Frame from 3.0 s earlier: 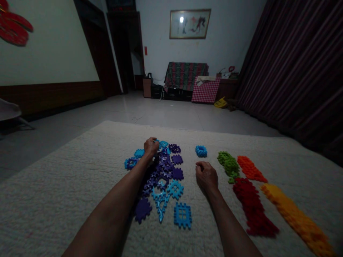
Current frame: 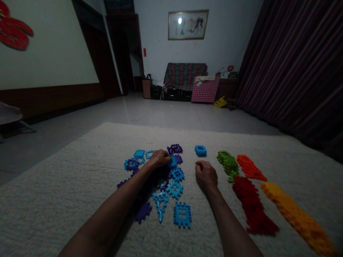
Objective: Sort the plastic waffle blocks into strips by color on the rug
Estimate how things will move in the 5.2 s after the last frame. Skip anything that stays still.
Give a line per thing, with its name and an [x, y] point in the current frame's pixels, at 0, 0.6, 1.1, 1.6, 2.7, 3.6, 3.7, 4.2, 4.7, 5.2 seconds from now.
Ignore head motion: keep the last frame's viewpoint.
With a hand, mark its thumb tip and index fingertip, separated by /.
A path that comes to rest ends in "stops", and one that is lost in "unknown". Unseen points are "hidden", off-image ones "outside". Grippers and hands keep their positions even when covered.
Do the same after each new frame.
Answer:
solid light blue waffle block: [173, 162] [171, 155] [178, 169] [179, 168] hidden hidden hidden hidden hidden hidden
light blue square frame block: [177, 174] [177, 174] [177, 174] hidden [186, 167] [186, 167] [186, 167] [186, 167] [185, 167] [187, 165]
solid light blue waffle block: [139, 153] [139, 153] [139, 153] [139, 153] [139, 153] hidden hidden hidden [177, 160] [175, 158]
left hand: [169, 158]/[169, 161] [170, 153]/[172, 151] [174, 166]/[176, 165] [173, 165]/[176, 164] [169, 152]/[170, 147] [150, 159]/[149, 155] [150, 158]/[149, 154] [159, 157]/[158, 152] [176, 162]/[177, 157] [180, 163]/[183, 162]
right hand: [199, 165]/[195, 164] [199, 165]/[195, 164] [192, 168]/[189, 166] [185, 174]/[185, 177] [194, 166]/[192, 163] [194, 166]/[191, 163] [194, 166]/[191, 163] [194, 165]/[191, 163] [188, 168]/[189, 164] [192, 165]/[191, 165]

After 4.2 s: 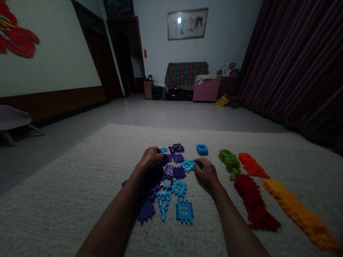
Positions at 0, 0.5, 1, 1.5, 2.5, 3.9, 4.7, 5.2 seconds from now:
light blue square frame block: [188, 166] [187, 165] [189, 163] [191, 158] [202, 163] [204, 153] stops
solid light blue waffle block: hidden [179, 159] [175, 157] [169, 154] stops
left hand: [161, 156]/[160, 152] [177, 161]/[178, 156] [181, 162]/[185, 161] [183, 162]/[187, 162] [183, 163]/[187, 161] [183, 163]/[187, 161] [178, 162]/[181, 161] [179, 162]/[181, 161]
right hand: [196, 164]/[193, 162] [190, 166]/[191, 163] [193, 163]/[193, 164] [193, 158]/[194, 159] [200, 164]/[205, 158] [203, 156]/[208, 150] [189, 162]/[190, 163] [195, 163]/[192, 162]

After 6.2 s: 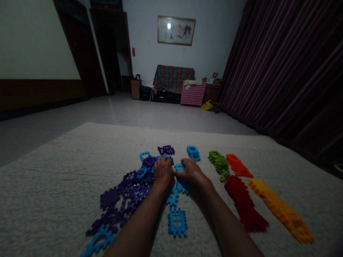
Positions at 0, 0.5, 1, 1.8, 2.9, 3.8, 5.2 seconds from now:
light blue square frame block: [180, 168] [180, 168] [195, 155] [195, 156] [196, 156] [196, 156] hidden
solid light blue waffle block: [162, 157] [162, 157] [162, 157] [162, 157] [170, 161] [174, 159] [196, 157]
left hand: [169, 165]/[171, 164] [169, 165]/[171, 163] [169, 166]/[172, 163] [169, 166]/[172, 164] [168, 165]/[168, 162] [170, 156]/[173, 153] [171, 158]/[175, 157]
right hand: [176, 172]/[180, 165] [178, 173]/[179, 162] [191, 157]/[197, 149] [192, 158]/[198, 151] [183, 163]/[178, 159] [172, 166]/[173, 155] [192, 158]/[201, 152]

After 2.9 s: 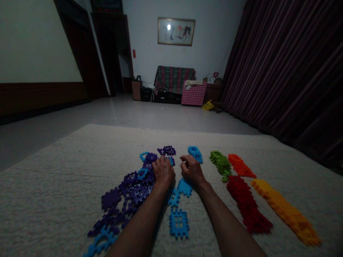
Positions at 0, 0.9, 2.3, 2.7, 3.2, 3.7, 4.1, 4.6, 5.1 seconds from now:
solid light blue waffle block: [170, 161] [174, 159] [197, 157] stops
thin light blue frame block: [145, 156] [145, 156] [145, 156] [145, 156] [145, 155] [148, 146] [176, 170] [173, 172] [183, 163]
left hand: [169, 166]/[169, 162] [171, 156]/[173, 153] [172, 159]/[176, 157] [169, 155]/[174, 152] [142, 154]/[142, 153] [144, 147]/[145, 145] [172, 161]/[172, 160] [160, 157]/[164, 159] [162, 158]/[165, 163]
right hand: [184, 163]/[179, 160] [173, 166]/[174, 156] [193, 158]/[202, 152] [185, 160]/[182, 155] [184, 161]/[180, 159] [185, 160]/[180, 158] [185, 158]/[181, 156] [173, 174]/[175, 166] [179, 167]/[182, 157]

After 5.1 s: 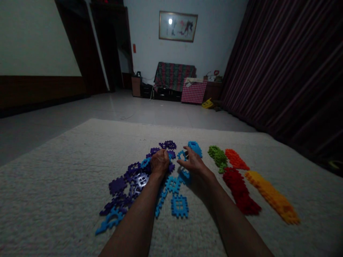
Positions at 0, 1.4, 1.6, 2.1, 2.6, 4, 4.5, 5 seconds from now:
solid light blue waffle block: [185, 174] [185, 174] [185, 174] [185, 179] [185, 177] [196, 168] [199, 157] [198, 159]
thin light blue frame block: [183, 156] [199, 156] [198, 156] [198, 156] [198, 156] [198, 156] hidden hidden
left hand: [164, 151]/[167, 156] [162, 145]/[165, 145] [158, 148]/[161, 145] [146, 169]/[152, 162] [169, 177]/[175, 173] [169, 175]/[174, 174] [169, 175]/[174, 173] [162, 170]/[169, 165]
right hand: [180, 159]/[183, 150] [199, 154]/[201, 149] [199, 160]/[196, 154] [184, 180]/[185, 168] [184, 179]/[184, 169] [193, 169]/[197, 159] [195, 159]/[202, 152] [177, 165]/[170, 157]

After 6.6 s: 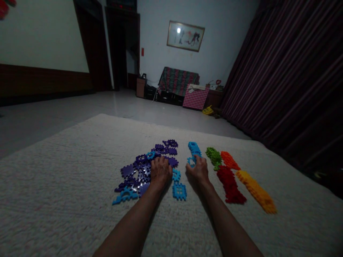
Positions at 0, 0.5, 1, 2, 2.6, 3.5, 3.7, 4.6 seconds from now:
light blue round-hole block: [192, 161] [198, 157] [197, 156] [198, 155] [201, 158] stops
light blue open-center block: [151, 155] [151, 155] [151, 155] [151, 155] [161, 159] [176, 165] [179, 172] [192, 162]
left hand: [169, 165]/[169, 164] [168, 165]/[168, 163] [168, 165]/[169, 164] [168, 165]/[168, 163] [163, 159]/[164, 156] [171, 162]/[175, 158] [172, 165]/[179, 162] [167, 164]/[171, 161]
right hand: [189, 164]/[194, 156] [195, 159]/[199, 152] [193, 158]/[199, 151] [195, 156]/[203, 150] [196, 170]/[195, 163] [191, 170]/[187, 165] [192, 169]/[188, 164] [189, 165]/[193, 157]

